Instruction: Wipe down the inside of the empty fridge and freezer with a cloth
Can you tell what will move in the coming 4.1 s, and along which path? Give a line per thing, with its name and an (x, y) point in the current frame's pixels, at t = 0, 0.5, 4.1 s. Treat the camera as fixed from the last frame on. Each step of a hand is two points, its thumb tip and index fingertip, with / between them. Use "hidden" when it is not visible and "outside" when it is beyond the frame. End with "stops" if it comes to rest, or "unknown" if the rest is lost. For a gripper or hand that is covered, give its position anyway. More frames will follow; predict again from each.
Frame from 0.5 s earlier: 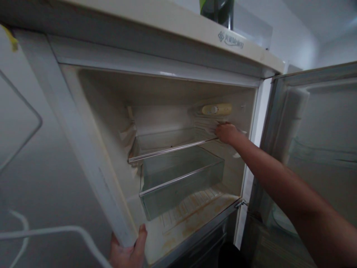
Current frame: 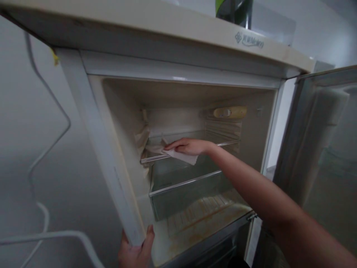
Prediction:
white cleaning cloth: (180, 153) (176, 155) (215, 145)
right hand: (174, 150)/(163, 152) (161, 149)/(159, 146) (207, 139)/(202, 140)

